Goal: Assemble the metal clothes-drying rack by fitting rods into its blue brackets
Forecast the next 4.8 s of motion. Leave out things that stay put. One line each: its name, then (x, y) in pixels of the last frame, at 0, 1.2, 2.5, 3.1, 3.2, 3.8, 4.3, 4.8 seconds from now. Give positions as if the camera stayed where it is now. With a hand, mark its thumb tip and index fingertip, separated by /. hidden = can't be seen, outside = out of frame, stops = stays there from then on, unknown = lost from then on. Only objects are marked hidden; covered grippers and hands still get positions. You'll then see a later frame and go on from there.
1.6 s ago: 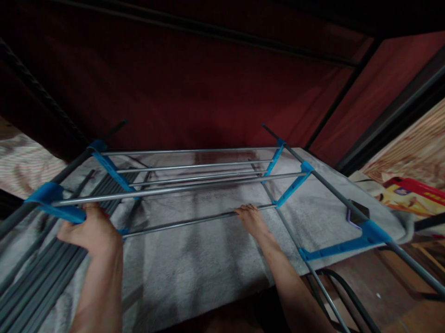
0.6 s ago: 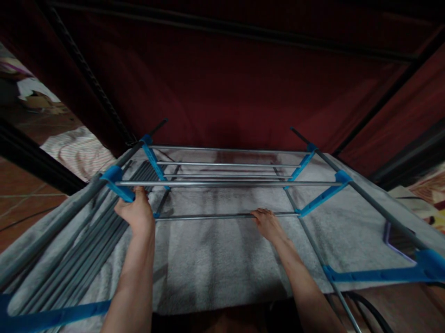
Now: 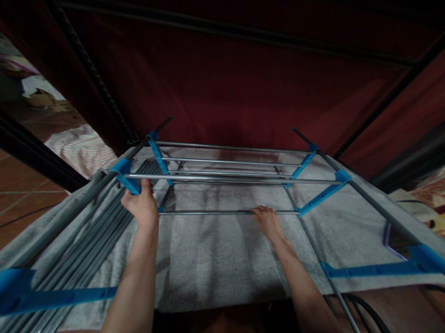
silver metal rod: hidden hidden hidden hidden hidden (112, 237) (120, 216) (122, 192)
left hand: (148, 179)/(150, 189) (151, 179)/(152, 190) (160, 218)/(153, 212) (133, 224)/(131, 223) (132, 223)/(131, 220) (134, 218)/(131, 215) (139, 210)/(129, 202) (132, 204)/(120, 196)
right hand: (255, 215)/(250, 213) (252, 213)/(249, 210) (244, 223)/(239, 222) stops

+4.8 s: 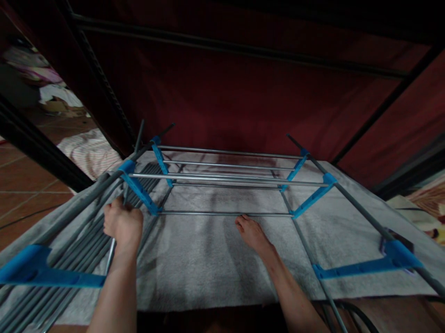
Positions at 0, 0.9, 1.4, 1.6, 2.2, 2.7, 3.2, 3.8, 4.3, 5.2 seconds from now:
silver metal rod: (125, 192) (123, 191) (121, 190) (119, 194) (130, 205) (159, 208) (173, 210) (179, 212) (187, 213) (214, 212)
right hand: (240, 225)/(235, 226) (240, 226)/(235, 226) (240, 226)/(235, 226) (240, 226)/(235, 227) (240, 227)/(235, 226) (237, 226)/(232, 221) (229, 225)/(227, 216) (235, 217)/(230, 214) (249, 206)/(247, 212) (264, 208)/(263, 207)

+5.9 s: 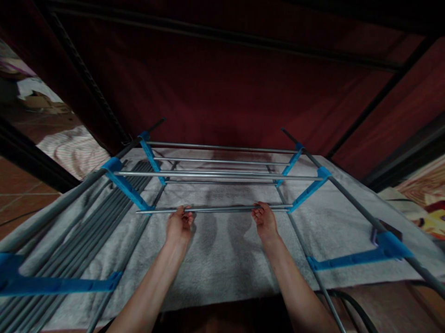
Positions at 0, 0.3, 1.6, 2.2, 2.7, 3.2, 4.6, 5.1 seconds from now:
left hand: (185, 210)/(184, 208) (174, 213)/(173, 211) unknown
right hand: (260, 205)/(260, 204) (260, 205)/(260, 204) (277, 206)/(273, 204) (263, 202)/(262, 202) (255, 204)/(257, 204) (253, 202)/(256, 205) (260, 203)/(260, 203) (267, 202)/(264, 203)

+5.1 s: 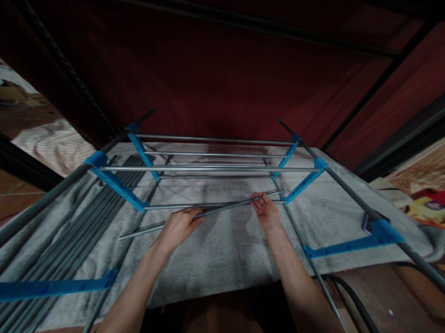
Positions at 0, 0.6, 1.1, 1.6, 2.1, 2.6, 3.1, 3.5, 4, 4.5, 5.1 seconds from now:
silver metal rod: (210, 212) (208, 211) (207, 212) (207, 213) (206, 216) (204, 217) (205, 210) (209, 206) (214, 199) (216, 194) (214, 193)
left hand: (202, 217)/(202, 213) (203, 215)/(204, 212) (204, 215)/(204, 212) (206, 218)/(208, 211) (204, 220)/(207, 213) (201, 222)/(200, 216) (199, 215)/(196, 211) (200, 214)/(198, 207) (205, 207)/(204, 201) (205, 200)/(206, 195) (205, 198)/(208, 191)
right hand: (263, 195)/(261, 195) (263, 196)/(263, 195) (263, 195)/(263, 195) (263, 196)/(262, 196) (264, 200)/(263, 200) (266, 200)/(267, 201) (271, 196)/(275, 201) (277, 188)/(279, 193) (277, 186)/(280, 189) (276, 186)/(280, 189) (273, 188)/(279, 193)

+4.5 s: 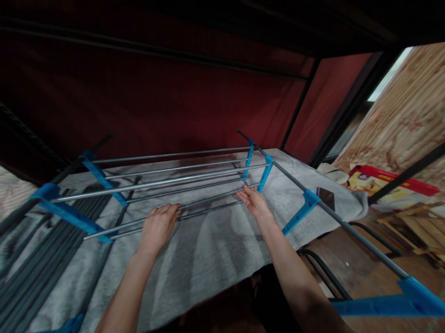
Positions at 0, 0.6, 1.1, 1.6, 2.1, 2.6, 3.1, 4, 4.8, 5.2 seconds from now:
left hand: (179, 213)/(180, 209) (178, 211)/(181, 205) (179, 212)/(180, 207) (179, 213)/(182, 207) (179, 214)/(181, 208) (179, 214)/(182, 209) (179, 214)/(182, 207) (180, 216)/(185, 210) (173, 218)/(171, 215) (173, 217)/(170, 217)
right hand: (242, 186)/(246, 188) (240, 188)/(245, 191) (239, 189)/(244, 191) (239, 190)/(244, 192) (240, 191)/(244, 193) (240, 192)/(244, 194) (241, 192)/(244, 193) (221, 199)/(224, 199) (225, 198)/(227, 197) (225, 198)/(228, 198)

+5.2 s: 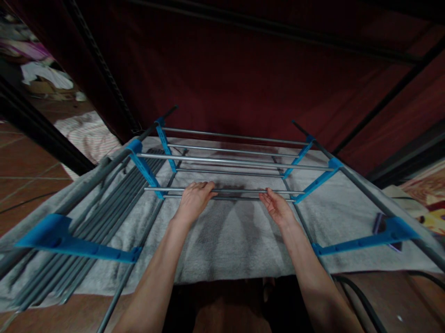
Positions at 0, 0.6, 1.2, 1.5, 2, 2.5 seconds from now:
left hand: (216, 193)/(212, 192) (211, 194)/(212, 191) (195, 193)/(196, 194) (195, 192)/(196, 192) (206, 191)/(202, 188) (175, 178)/(174, 178)
right hand: (267, 190)/(269, 191) (261, 192)/(264, 192) (261, 191)/(264, 193) (252, 193)/(253, 192) (248, 189)/(248, 189) (249, 188)/(248, 188)

